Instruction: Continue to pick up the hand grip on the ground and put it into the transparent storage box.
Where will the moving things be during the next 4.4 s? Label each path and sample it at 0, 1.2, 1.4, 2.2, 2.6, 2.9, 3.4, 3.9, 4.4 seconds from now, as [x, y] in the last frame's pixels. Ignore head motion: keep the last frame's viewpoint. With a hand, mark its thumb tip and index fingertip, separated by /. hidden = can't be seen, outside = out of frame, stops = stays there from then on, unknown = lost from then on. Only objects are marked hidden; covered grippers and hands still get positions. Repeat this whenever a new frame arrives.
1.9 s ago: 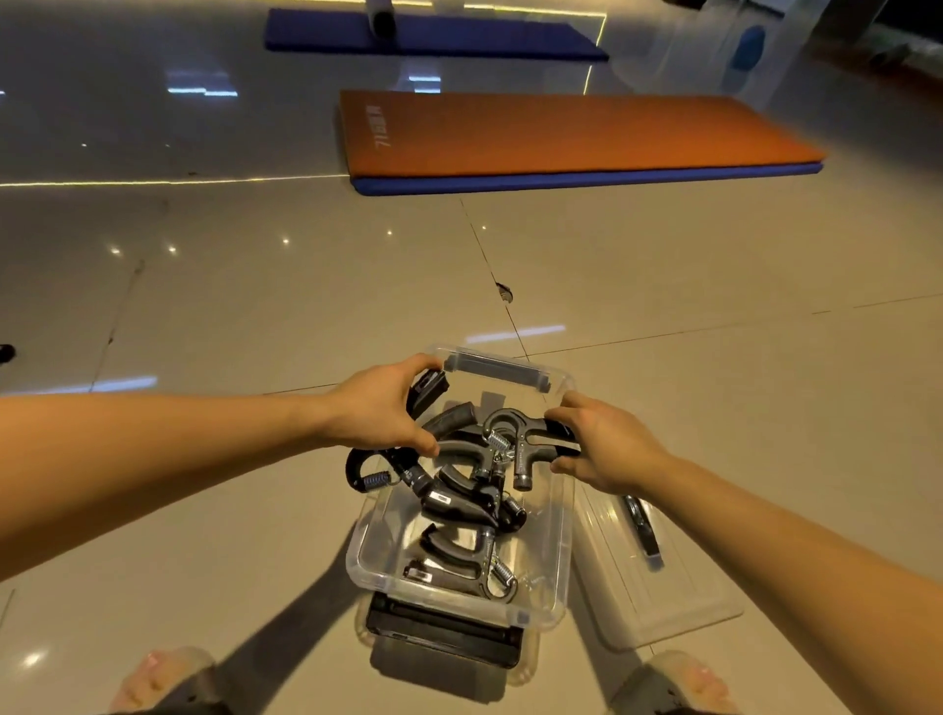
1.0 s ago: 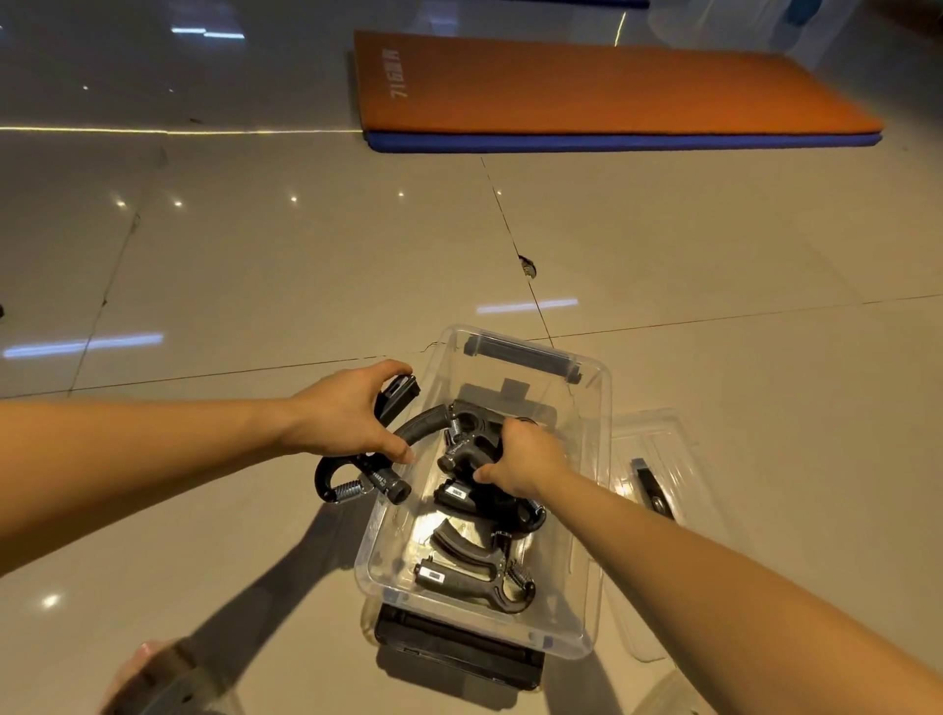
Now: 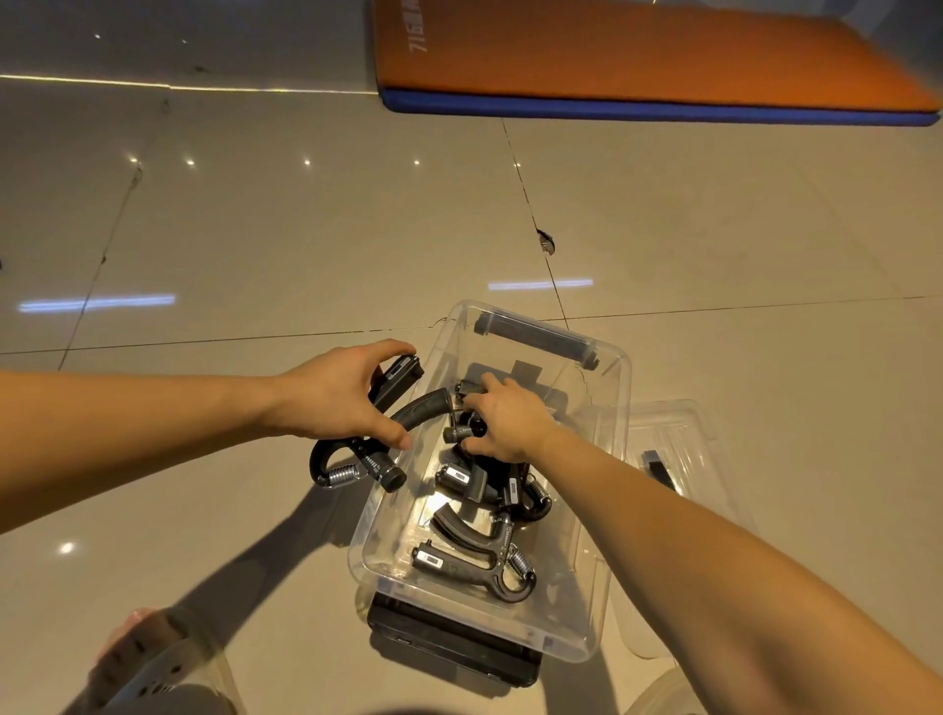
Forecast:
black and grey hand grip: [474, 439] [480, 491] [477, 503] [470, 523] [473, 553] [470, 552] [461, 537] stops
black and grey hand grip: [376, 432] [409, 423] [406, 424] [403, 425] [405, 431] [405, 435] [359, 449] stops
left hand: [414, 438]/[419, 343] [445, 435]/[458, 332] [443, 434]/[457, 332] [438, 439]/[455, 337] [441, 445]/[460, 343] [439, 453]/[462, 345] [395, 473]/[433, 377] [391, 472]/[422, 377] [390, 469]/[420, 375]
right hand: [464, 442]/[468, 404] [489, 469]/[497, 461] [489, 473]/[496, 458] [478, 562]/[496, 478] [484, 586]/[504, 498] [485, 589]/[507, 500] [486, 555]/[485, 478] [485, 567]/[481, 476] [490, 569]/[483, 478]

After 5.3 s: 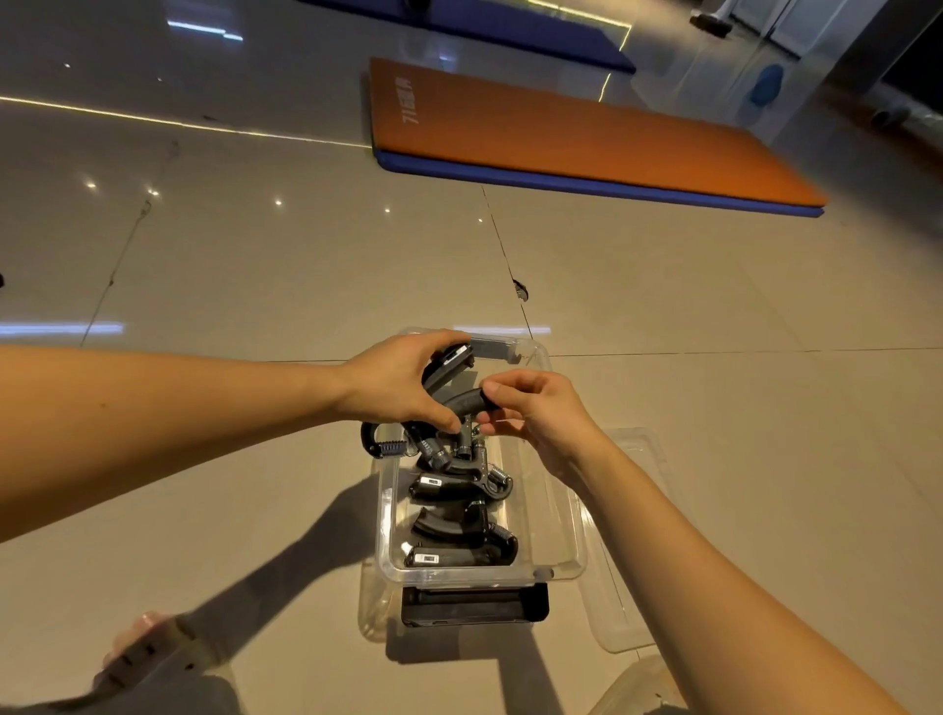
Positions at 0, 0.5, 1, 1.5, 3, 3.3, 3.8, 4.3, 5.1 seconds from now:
black and grey hand grip: [427, 405] [472, 378] [459, 398] [484, 392] [474, 467] [469, 471] [471, 470] [461, 475] [461, 475]
left hand: [464, 420]/[472, 332] [435, 368]/[438, 371] [452, 342]/[460, 349] [476, 320]/[462, 295] [453, 490]/[455, 455] [449, 496]/[456, 443] [451, 495]/[456, 439] [438, 435]/[453, 380] outside
right hand: [488, 390]/[483, 392] [539, 390]/[538, 384] [500, 387]/[501, 383] [498, 385]/[506, 386] [553, 418]/[561, 388] [553, 419]/[560, 389] [553, 419]/[561, 389] [557, 425]/[575, 402] outside

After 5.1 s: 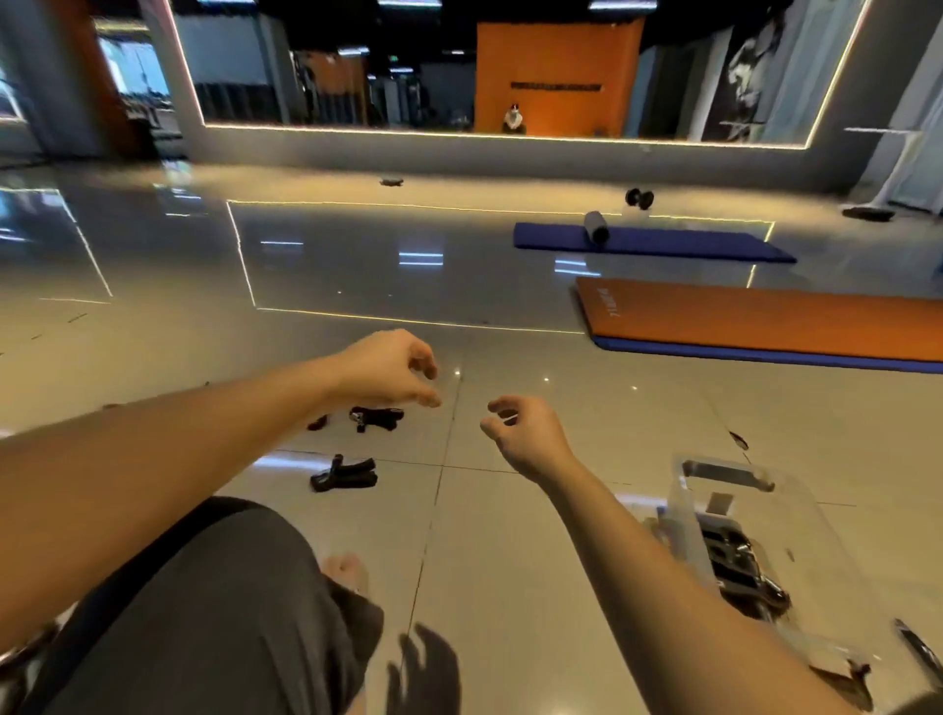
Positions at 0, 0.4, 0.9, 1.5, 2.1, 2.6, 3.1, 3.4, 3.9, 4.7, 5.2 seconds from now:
black and grey hand grip: hidden [196, 521] [245, 550] [253, 521] [299, 443] [429, 309] [637, 337] [702, 376] [749, 421] [746, 424] [756, 428]
black and grey hand grip: [345, 475] [345, 475] [331, 472] [345, 487] [374, 457] [498, 366] [700, 411] [768, 452] [783, 500] [764, 495] [776, 498]
left hand: [444, 400]/[438, 376] [224, 418]/[220, 407] [261, 522]/[231, 525] [280, 524]/[235, 522] [307, 472]/[289, 448] [431, 356]/[429, 316] [632, 384]/[628, 339] [688, 420]/[690, 371] [744, 462]/[734, 430] [731, 438]/[728, 431] [746, 450]/[749, 445]
right hand: [483, 417]/[489, 403] [328, 424]/[335, 413] [336, 466]/[336, 457] [341, 488]/[350, 475] [369, 462]/[377, 446] [482, 381]/[503, 361] [686, 428]/[715, 407] [752, 462]/[786, 449] [771, 497]/[806, 490] [757, 492]/[782, 498] [764, 490]/[794, 495]

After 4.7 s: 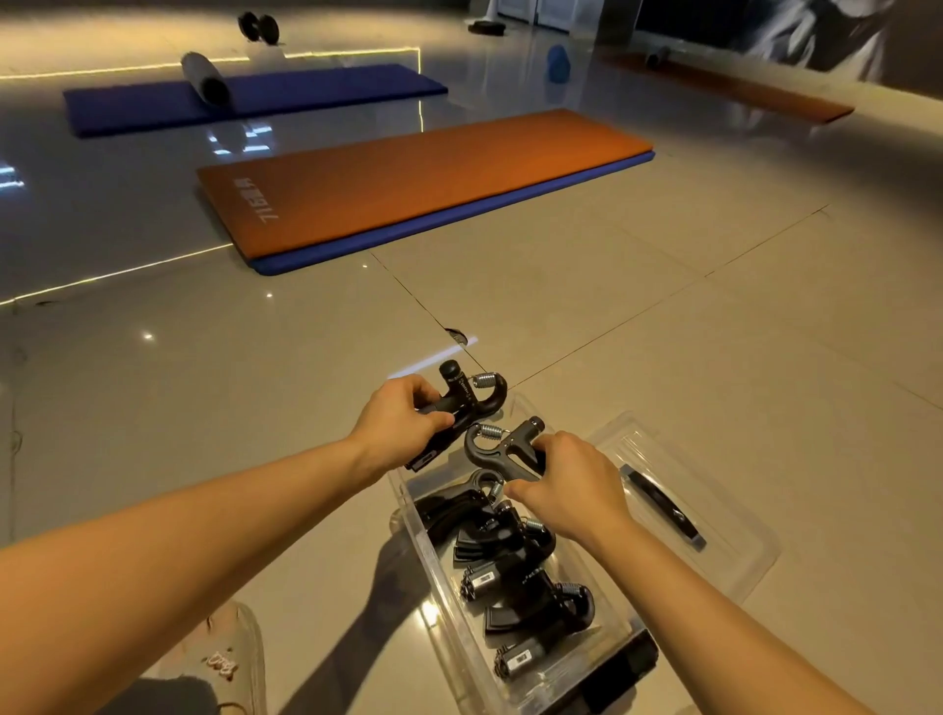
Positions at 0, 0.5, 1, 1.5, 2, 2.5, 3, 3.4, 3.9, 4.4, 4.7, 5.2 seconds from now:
black and grey hand grip: [458, 407] [472, 416] [473, 442] [500, 472] [494, 482] [494, 487] [495, 489] [500, 491] [500, 491] [500, 491] [500, 491] hidden
black and grey hand grip: [508, 451] [521, 449] [551, 447] [556, 433] [544, 435] [542, 435] [540, 435] [544, 433] [524, 426] [503, 463] [518, 439] [494, 473]
left hand: [449, 414]/[442, 406] [471, 433]/[473, 418] [477, 465]/[467, 434] [502, 495]/[477, 449] [489, 504]/[464, 464] [480, 506]/[466, 470] [482, 505]/[466, 470] [489, 449]/[473, 438] [492, 405]/[487, 396] [506, 407]/[511, 400] [533, 460]/[494, 424] [497, 495]/[473, 461]
right hand: [502, 479]/[528, 465] [508, 473]/[538, 451] [540, 470]/[571, 444] [548, 453]/[574, 430] [540, 457]/[563, 428] [542, 455]/[560, 430] [541, 457]/[557, 431] [542, 455]/[558, 429] [532, 437]/[538, 418] [513, 413]/[509, 437] [537, 406]/[540, 430] [538, 433]/[537, 409]

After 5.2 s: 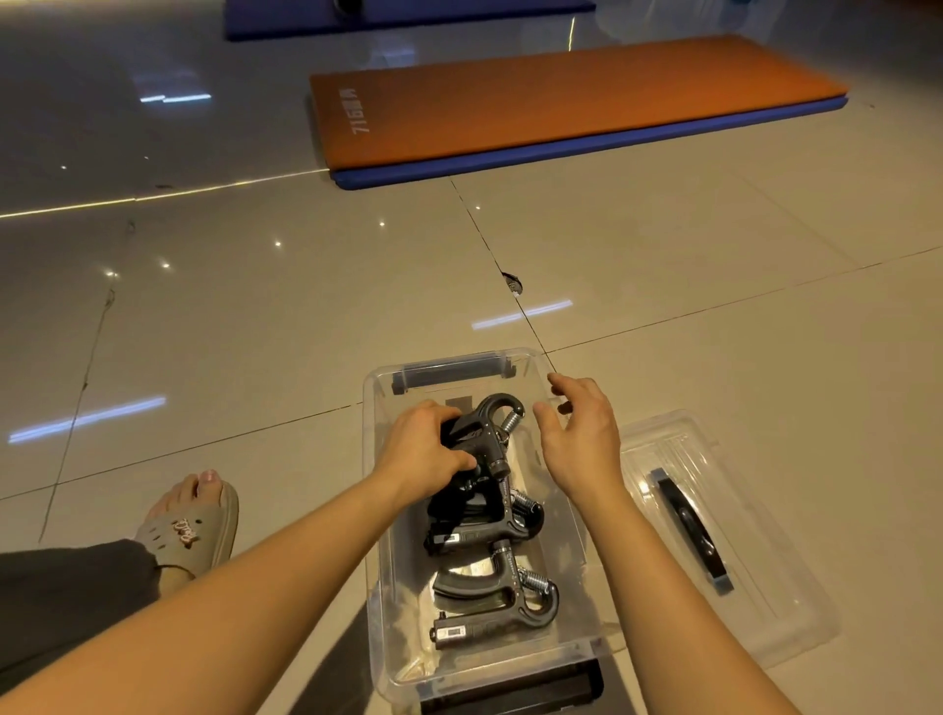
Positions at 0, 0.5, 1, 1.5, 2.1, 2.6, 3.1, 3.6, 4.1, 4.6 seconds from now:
black and grey hand grip: [480, 432] [476, 450] [475, 450] [465, 456] stops
left hand: [476, 456]/[463, 414] [459, 465]/[450, 419] [467, 464]/[449, 418] [443, 455]/[433, 389] outside unknown
right hand: [538, 401]/[548, 374] [552, 418]/[555, 382] [555, 417]/[556, 383] [551, 422]/[558, 386] outside unknown

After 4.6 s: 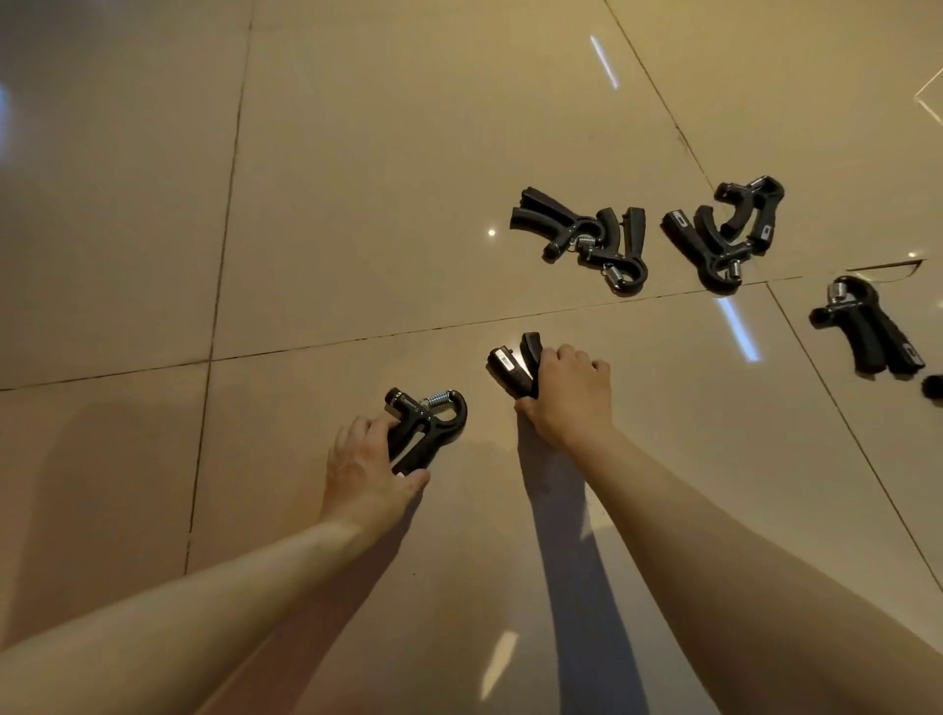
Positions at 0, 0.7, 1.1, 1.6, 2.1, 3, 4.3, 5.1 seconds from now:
black and grey hand grip: [423, 427] [557, 452] hidden hidden hidden hidden hidden hidden
black and grey hand grip: [529, 374] [731, 493] hidden hidden hidden hidden hidden hidden
left hand: [427, 473]/[400, 431] [532, 550]/[506, 426] unknown
right hand: [514, 398]/[545, 368] [692, 564]/[781, 511] unknown

